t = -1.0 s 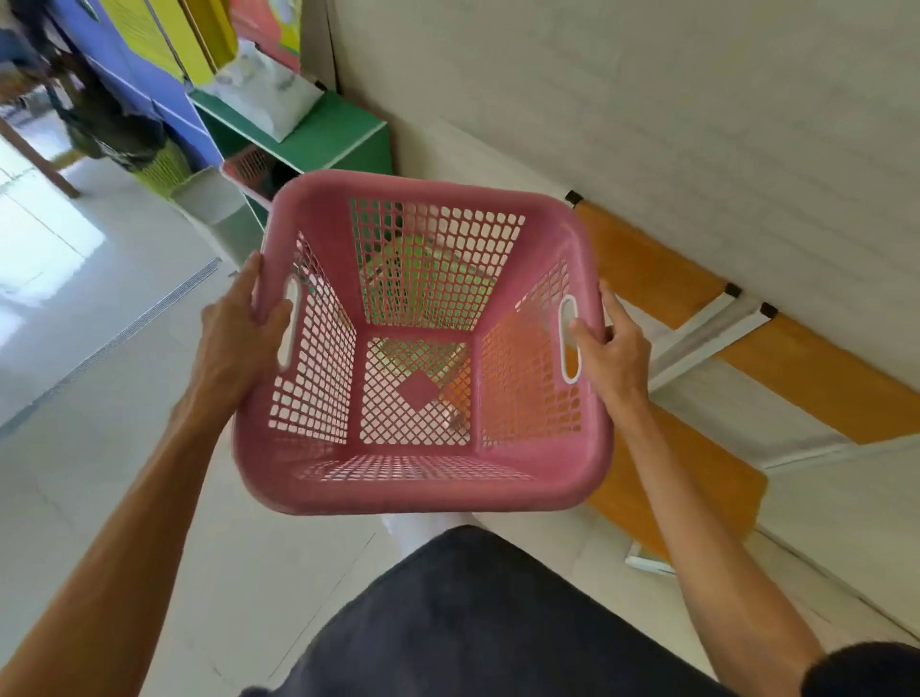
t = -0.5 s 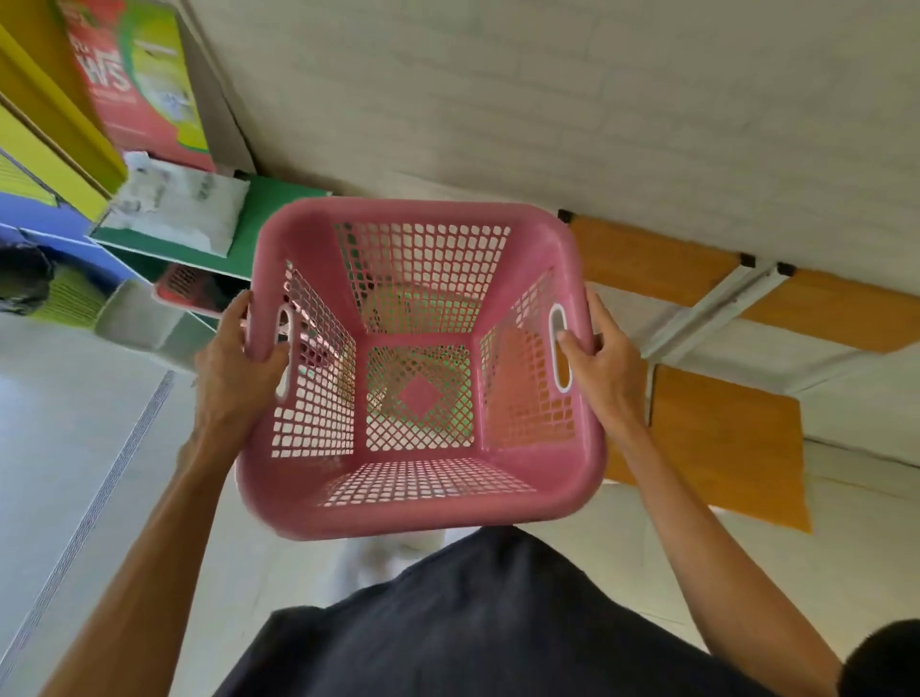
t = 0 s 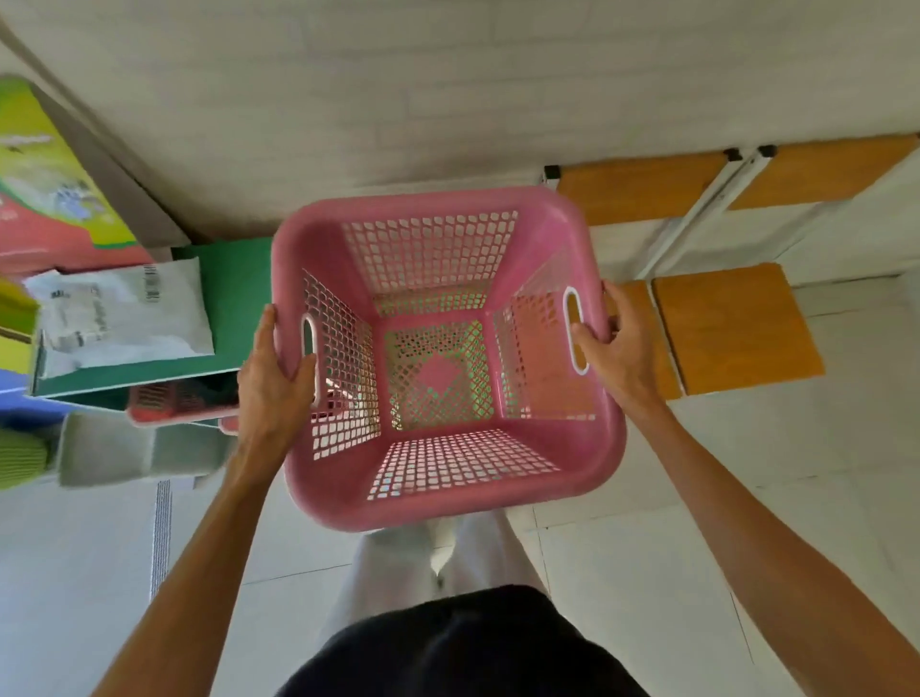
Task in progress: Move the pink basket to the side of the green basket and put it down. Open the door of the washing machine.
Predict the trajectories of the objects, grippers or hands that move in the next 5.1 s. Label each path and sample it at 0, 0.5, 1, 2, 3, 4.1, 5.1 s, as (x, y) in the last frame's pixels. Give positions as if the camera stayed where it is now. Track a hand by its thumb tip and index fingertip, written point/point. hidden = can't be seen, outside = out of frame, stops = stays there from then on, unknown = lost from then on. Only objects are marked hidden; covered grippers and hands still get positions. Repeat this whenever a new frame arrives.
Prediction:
pink plastic laundry basket: (443, 359) (446, 366) (450, 377) (442, 385) (441, 375) (441, 375) hidden
left hand: (310, 356)/(273, 307) (337, 357)/(311, 325) (359, 364)/(340, 341) (369, 373)/(353, 353) (399, 353)/(357, 314) outside outside
right hand: (573, 326)/(594, 285) (530, 324)/(546, 295) (513, 336)/(525, 312) (505, 365)/(511, 336) (510, 344)/(521, 339) outside outside

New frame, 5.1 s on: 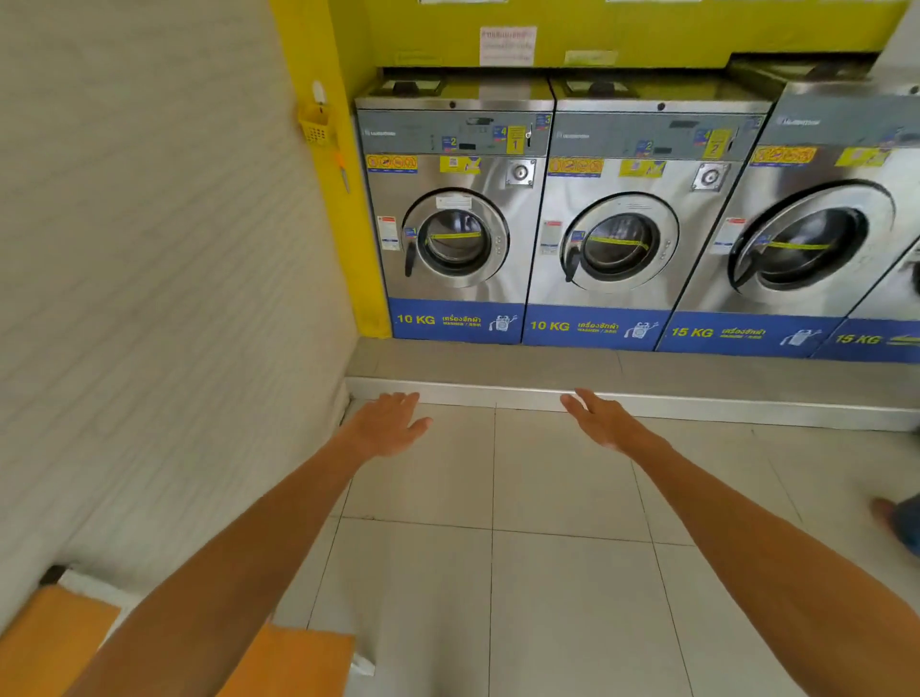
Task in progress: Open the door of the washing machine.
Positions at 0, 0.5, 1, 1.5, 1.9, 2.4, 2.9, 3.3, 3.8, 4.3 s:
round steel washing machine door: (620, 243) (620, 243) (620, 243) (620, 243) (620, 243) (623, 242) (628, 247) (637, 262) (654, 273) (656, 273)
left hand: (426, 421)/(412, 396) (508, 302)/(495, 286) (549, 242)/(537, 233) (558, 219)/(559, 204) (551, 222)/(564, 205) (550, 224)/(565, 200) (551, 230)/(564, 202) (556, 235)/(566, 204) stops
right hand: (565, 396)/(577, 390) (594, 293)/(606, 299) (605, 246)/(613, 253) (587, 242)/(595, 247) (576, 254)/(586, 256) (569, 258)/(575, 265) (583, 277)/(587, 278) (614, 300)/(616, 296) (641, 310)/(641, 304) (643, 310)/(649, 302)

